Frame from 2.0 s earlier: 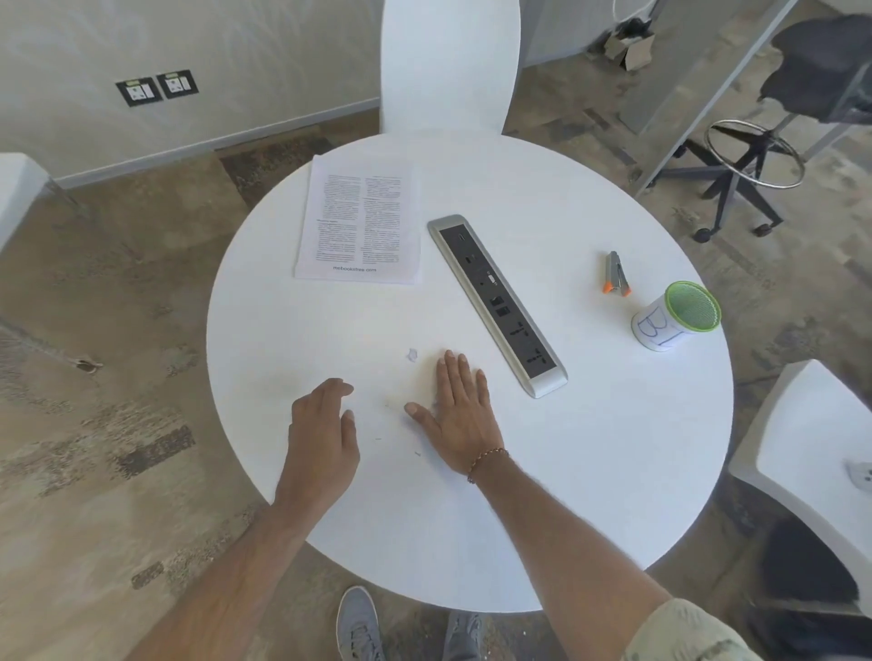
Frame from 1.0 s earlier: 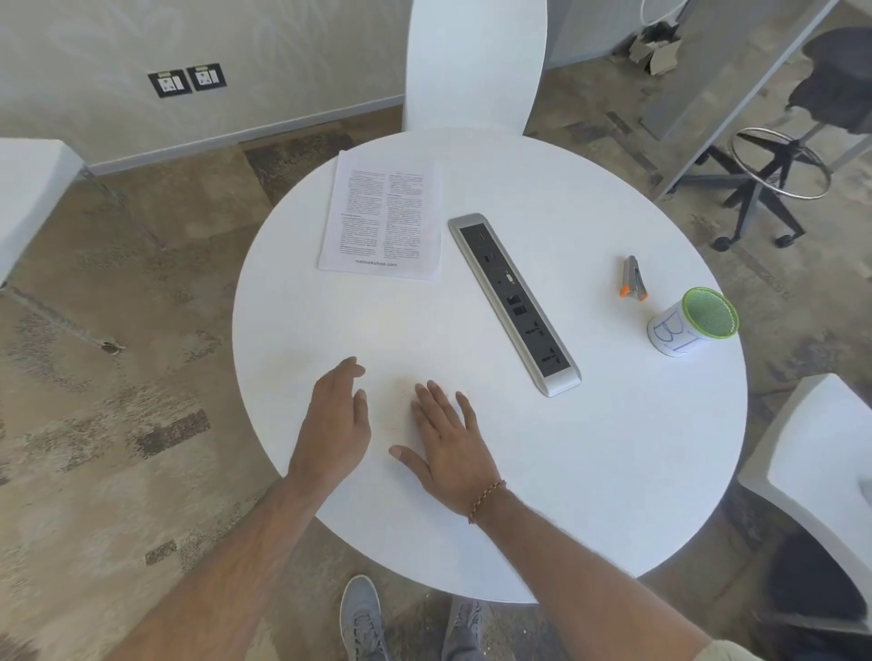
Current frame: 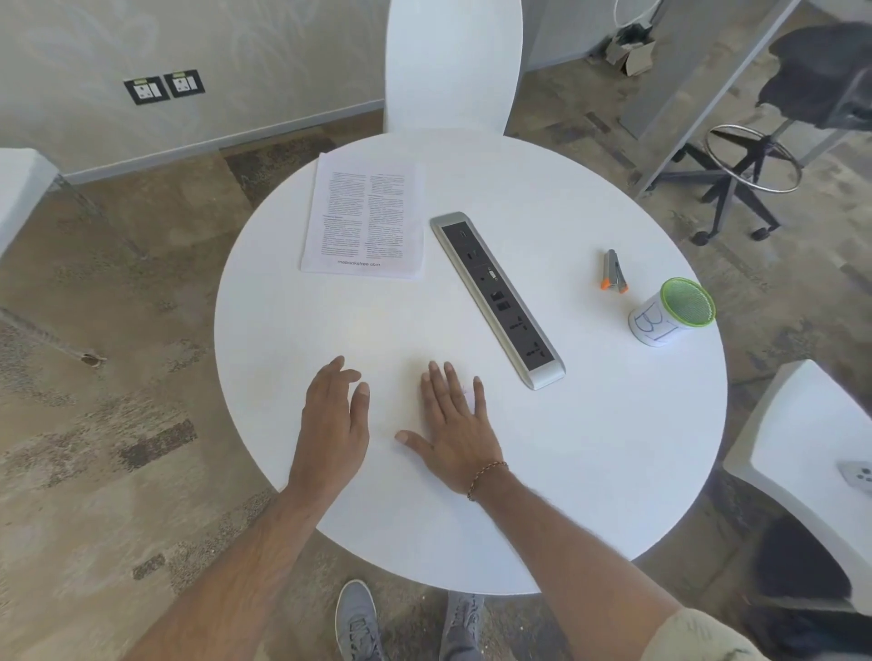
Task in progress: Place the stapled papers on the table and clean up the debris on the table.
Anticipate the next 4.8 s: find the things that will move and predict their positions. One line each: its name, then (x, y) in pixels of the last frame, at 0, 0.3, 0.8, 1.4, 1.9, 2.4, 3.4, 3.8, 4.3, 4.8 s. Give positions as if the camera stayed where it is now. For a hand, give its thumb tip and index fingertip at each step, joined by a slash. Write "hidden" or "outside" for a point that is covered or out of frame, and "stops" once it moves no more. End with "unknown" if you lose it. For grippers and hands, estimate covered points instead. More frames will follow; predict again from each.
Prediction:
small pile of loose staple debris: (442, 398) (450, 396) (450, 392) (450, 386) (436, 376) (449, 375) (476, 374) hidden hidden hidden
left hand: (360, 389)/(361, 378) (373, 386)/(375, 375) (378, 389)/(378, 377) (383, 386)/(387, 373) (377, 387)/(379, 374) (376, 389)/(378, 376) (422, 389)/(427, 373) (472, 365)/(477, 352) (527, 315)/(529, 309) (555, 302)/(543, 286)
right hand: (403, 429)/(430, 376) (423, 467)/(472, 387) (423, 400)/(485, 352) (437, 412)/(466, 369) (428, 392)/(426, 366) (449, 384)/(432, 384) (484, 371)/(482, 373) (587, 339)/(585, 338) (702, 301)/(691, 301) (717, 305)/(689, 298)

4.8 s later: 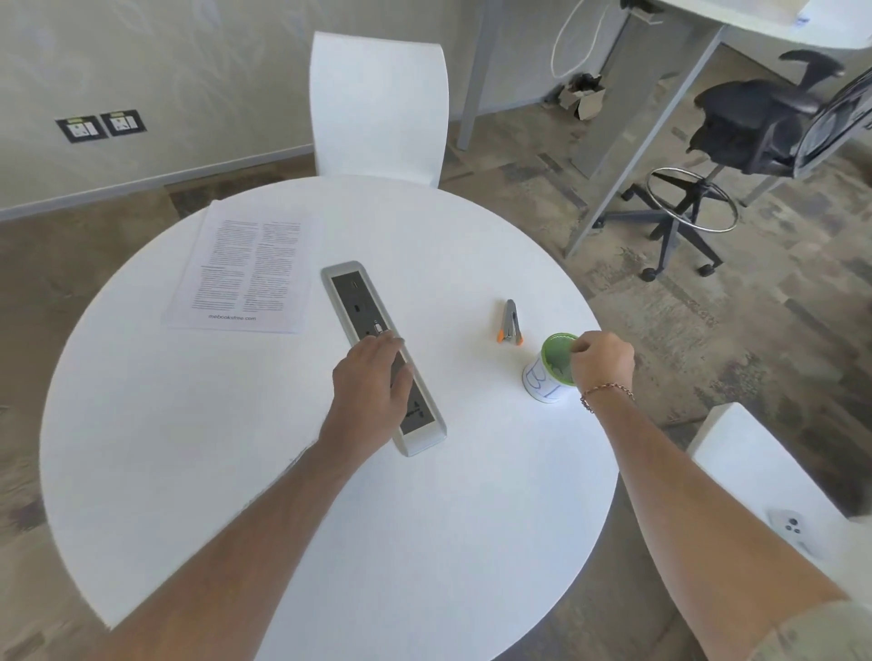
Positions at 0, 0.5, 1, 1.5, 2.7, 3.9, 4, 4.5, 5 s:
small pile of loose staple debris: hidden hidden (308, 451) (308, 451) (297, 458) hidden hidden (272, 464) (272, 464)
left hand: (404, 368)/(400, 349) (316, 420)/(324, 395) (208, 445)/(237, 417) (167, 446)/(201, 420) (251, 491)/(235, 436) (224, 467)/(241, 449) (223, 471)/(242, 451) (254, 474)/(268, 454) (349, 437)/(361, 420)
right hand: (595, 364)/(571, 355) (431, 413)/(415, 409) (349, 460)/(338, 446) (320, 455)/(303, 430) (293, 478)/(308, 460) (308, 493)/(290, 476) (308, 484)/(292, 467) (345, 446)/(339, 444) (524, 376)/(534, 370)

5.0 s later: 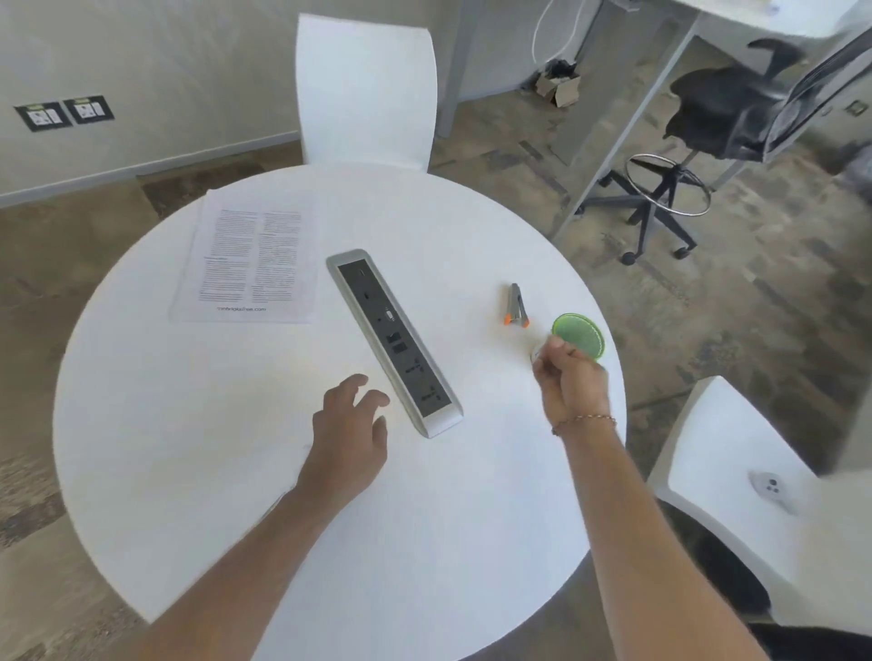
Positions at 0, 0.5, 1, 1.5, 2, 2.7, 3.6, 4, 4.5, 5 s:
left hand: (375, 422)/(385, 404) (383, 411)/(388, 393) (287, 435)/(296, 417) (266, 521)/(287, 463) (257, 500)/(275, 458) (249, 497)/(267, 464) (274, 479)/(274, 485) (307, 451)/(279, 463) (243, 444)/(239, 455) (249, 448)/(246, 458)
right hand: (540, 355)/(552, 348) (592, 333)/(576, 334) (519, 341)/(512, 342) (370, 493)/(353, 446) (335, 471)/(328, 448) (345, 474)/(320, 461) (362, 445)/(347, 437) (355, 480)/(367, 448) (291, 487)/(332, 441) (314, 453)/(343, 433)

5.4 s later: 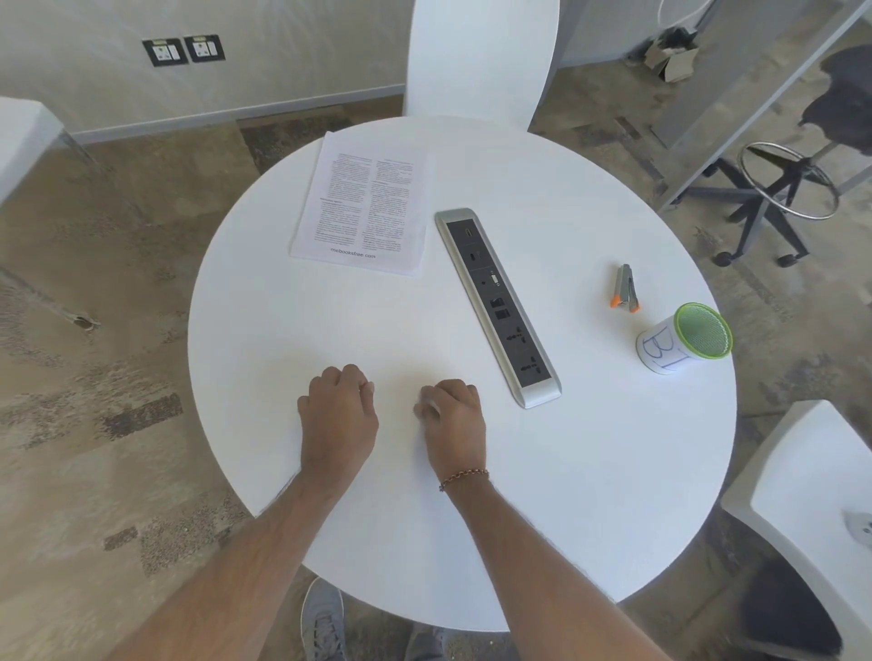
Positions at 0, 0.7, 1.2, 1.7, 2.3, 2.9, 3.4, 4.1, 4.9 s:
left hand: (359, 389)/(357, 397) (358, 389)/(358, 397) (357, 395)/(359, 402) (383, 389)/(383, 394) (463, 364)/(464, 366) (454, 360)/(458, 360) (398, 363)/(398, 367) (342, 394)/(349, 392) (336, 396)/(344, 390)
right hand: (428, 413)/(422, 411) (435, 399)/(425, 402) (450, 417)/(431, 405) (500, 388)/(483, 385) (717, 334)/(706, 328) (731, 333)/(712, 325) (600, 352)/(594, 352) (444, 423)/(429, 404) (434, 409)/(421, 407)

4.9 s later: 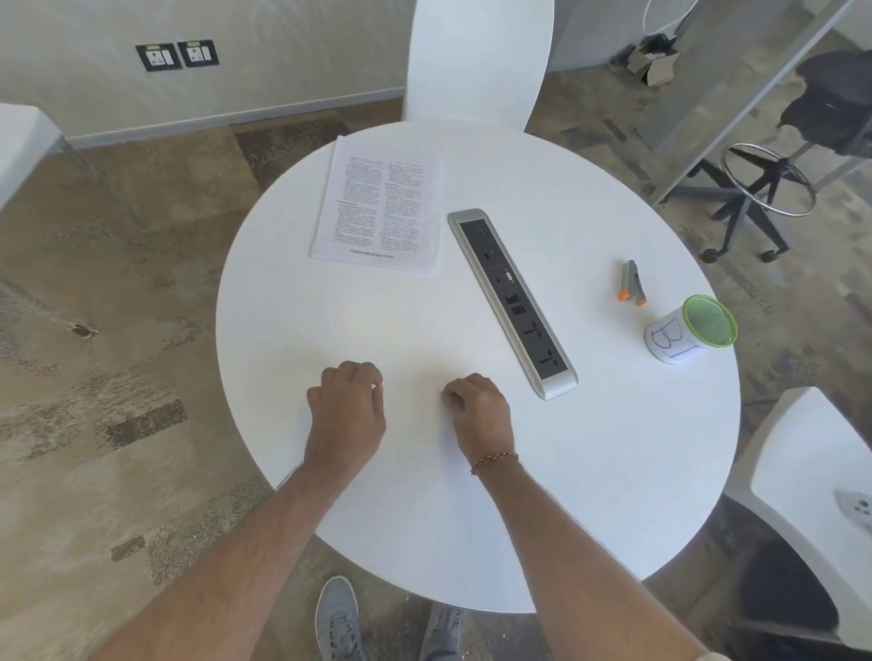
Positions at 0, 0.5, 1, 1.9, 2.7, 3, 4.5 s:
left hand: (367, 392)/(375, 386) (372, 395)/(378, 387) (377, 394)/(382, 383) (376, 394)/(386, 382) (464, 372)/(472, 360) (469, 371)/(477, 360) (387, 394)/(397, 381)
right hand: (459, 403)/(446, 401) (474, 401)/(462, 399) (464, 388)/(445, 389) (481, 400)/(462, 391) (724, 321)/(714, 321) (727, 324)/(712, 326) (488, 401)/(470, 373)

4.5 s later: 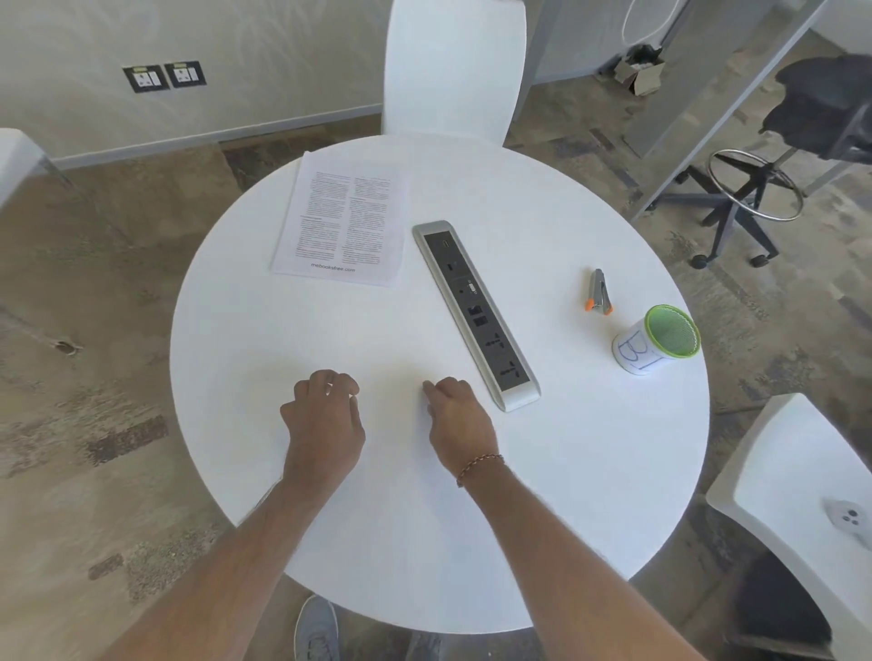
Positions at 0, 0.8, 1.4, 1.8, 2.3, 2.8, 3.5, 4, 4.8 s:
left hand: (340, 409)/(351, 396) (320, 406)/(330, 393) (322, 403)/(336, 389) (332, 401)/(346, 388) (370, 393)/(377, 380) (414, 384)/(419, 372) (400, 386)/(413, 371) (344, 411)/(355, 396) (306, 421)/(318, 405)
right hand: (446, 414)/(429, 385) (448, 421)/(429, 412) (437, 413)/(424, 414) (437, 415)/(423, 404) (469, 387)/(449, 380) (653, 334)/(638, 329) (691, 327)/(673, 324) (510, 418)/(497, 402) (396, 445)/(417, 418)

